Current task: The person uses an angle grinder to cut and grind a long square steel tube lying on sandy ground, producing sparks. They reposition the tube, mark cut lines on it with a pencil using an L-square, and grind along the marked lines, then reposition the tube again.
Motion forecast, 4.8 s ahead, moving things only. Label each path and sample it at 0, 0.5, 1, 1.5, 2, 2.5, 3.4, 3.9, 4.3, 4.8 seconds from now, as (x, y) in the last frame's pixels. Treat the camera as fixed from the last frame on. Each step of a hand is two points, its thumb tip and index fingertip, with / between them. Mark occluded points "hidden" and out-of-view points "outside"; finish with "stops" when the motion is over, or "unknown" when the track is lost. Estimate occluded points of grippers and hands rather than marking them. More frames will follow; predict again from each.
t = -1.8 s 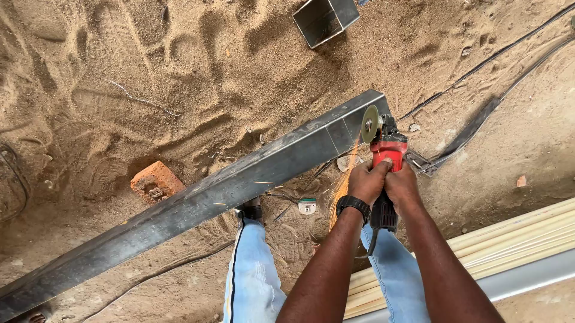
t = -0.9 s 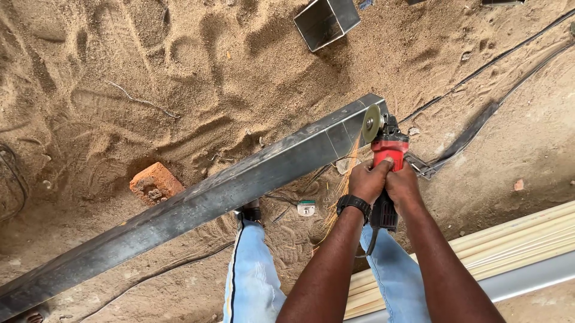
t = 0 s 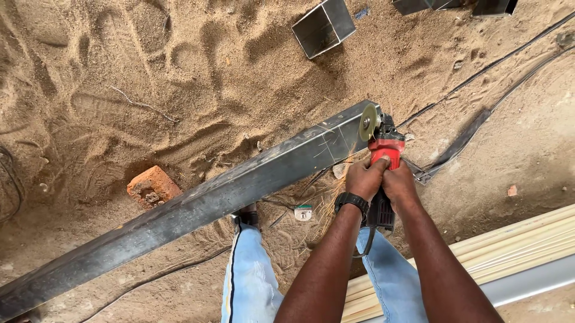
left hand: (385, 160)/(384, 164) (385, 155)/(381, 164) (384, 172)/(381, 180) (384, 162)/(383, 173) (385, 161)/(376, 175) (386, 160)/(381, 168) (391, 156)/(379, 167) (390, 165)/(387, 176) (391, 152)/(382, 169) (393, 170)/(386, 183)
right hand: (378, 168)/(380, 163) (375, 162)/(377, 161) (377, 178)/(377, 174) (378, 168)/(380, 167) (378, 170)/(379, 166) (379, 168)/(381, 168) (381, 163)/(384, 162) (384, 170)/(384, 170) (381, 158)/(383, 158) (386, 174)/(388, 172)

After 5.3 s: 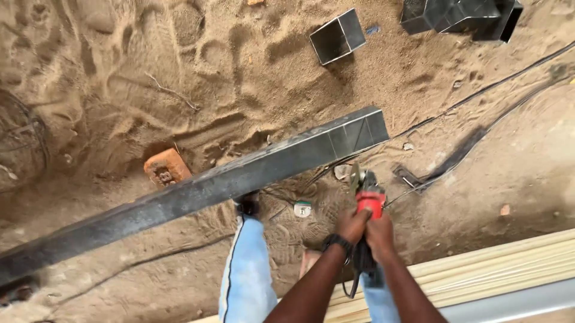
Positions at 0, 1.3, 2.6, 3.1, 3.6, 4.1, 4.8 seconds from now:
red and black angle grinder: (368, 207) (347, 178) (351, 168) (350, 167) (352, 165) stops
left hand: (368, 212)/(367, 215) (345, 182)/(348, 182) (349, 171)/(351, 174) (349, 170)/(352, 173) (352, 169)/(352, 170) stops
right hand: (362, 212)/(363, 212) (343, 188)/(355, 177) (348, 178)/(356, 170) (347, 176)/(354, 168) stops

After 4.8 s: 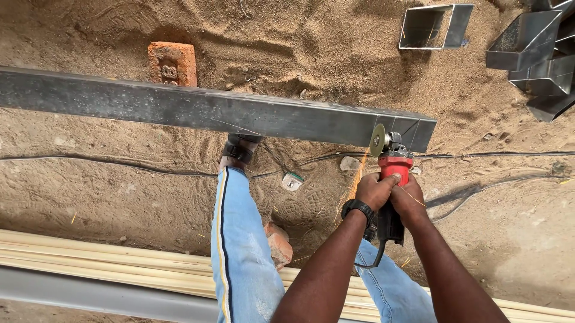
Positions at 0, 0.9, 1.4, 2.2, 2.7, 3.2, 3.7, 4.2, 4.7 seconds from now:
red and black angle grinder: (394, 174) (396, 173) (397, 172) (397, 169) (395, 166) (389, 184) stops
left hand: (396, 178)/(389, 183) (398, 176)/(395, 180) (399, 176)/(391, 183) (400, 173)/(392, 179) (397, 170)/(391, 179) (392, 187)/(388, 194) stops
right hand: (385, 184)/(391, 177) (387, 182)/(394, 177) (388, 182)/(396, 176) (389, 178)/(398, 172) (388, 179)/(397, 171) (384, 192)/(389, 188) stops

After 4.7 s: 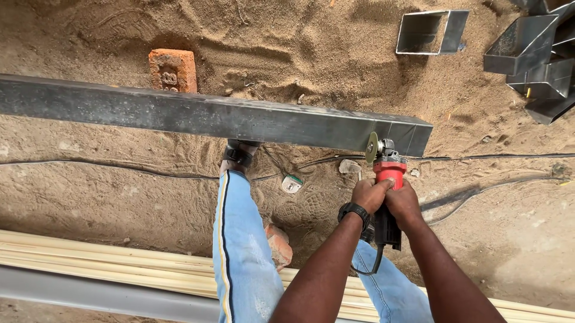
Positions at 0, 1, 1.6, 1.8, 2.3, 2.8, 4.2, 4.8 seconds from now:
red and black angle grinder: (388, 179) (388, 177) (391, 176) (391, 173) (394, 165) (415, 224) hidden hidden
long square steel tube: (216, 117) (216, 117) (216, 117) (216, 117) (216, 117) (216, 117) (263, 127) (236, 125)
left hand: (389, 182)/(387, 191) (389, 180)/(386, 191) (392, 179)/(387, 190) (391, 176)/(366, 174) (394, 168)/(389, 176) (399, 280)/(406, 264) (298, 119)/(275, 105) (304, 128)/(312, 78)
right hand: (381, 190)/(390, 184) (381, 188)/(389, 180) (385, 186)/(389, 180) (383, 182)/(387, 179) (385, 174)/(394, 170) (397, 226)/(393, 228) unknown

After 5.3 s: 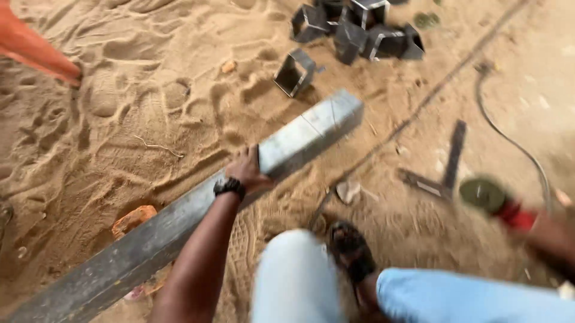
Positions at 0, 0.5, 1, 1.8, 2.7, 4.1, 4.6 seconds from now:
red and black angle grinder: (517, 217) (437, 254) (429, 244) (427, 244) (418, 248) (436, 251) (436, 251)
long square steel tube: (196, 214) (202, 215) (187, 211) (186, 211) (172, 220) (190, 207) (190, 207)
metal L-square: (451, 168) (451, 168) (451, 168) (451, 168) (451, 168) (456, 181) (452, 183)
left hand: (271, 186)/(254, 144) (273, 199)/(258, 150) (214, 221)/(228, 196) (210, 224)/(221, 208) (203, 208)/(218, 212) (335, 225)/(341, 205) (364, 213)/(373, 202)
right hand: (509, 242)/(512, 227) (431, 263)/(437, 255) (417, 252)/(440, 247) (415, 251)/(441, 246) (408, 260)/(429, 253) (426, 203)/(424, 201) (436, 197)/(450, 205)

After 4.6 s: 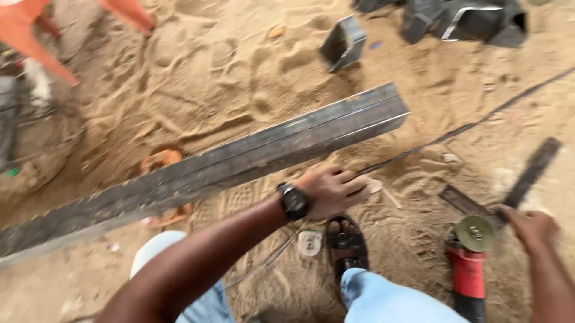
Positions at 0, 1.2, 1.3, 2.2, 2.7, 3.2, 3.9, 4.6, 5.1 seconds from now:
metal L-square: (519, 191) (338, 160) (331, 162) (334, 126) (325, 124) (328, 120) stops
thin white marking pencil: hidden (379, 157) (369, 155) hidden hidden hidden hidden hidden (353, 127)
left hand: (354, 197)/(367, 187) (336, 182)/(348, 186) (322, 179)/(338, 182) (299, 162)/(301, 159) (295, 160)/(300, 163) (298, 158)/(302, 159) stops
right hand: (504, 209)/(524, 224) (374, 183)/(383, 179) (361, 181)/(370, 180) (374, 212)/(375, 206) (387, 219)/(384, 213) (375, 200)/(374, 204) (349, 152)/(350, 148) (345, 147)/(346, 145) (354, 134)/(356, 134)

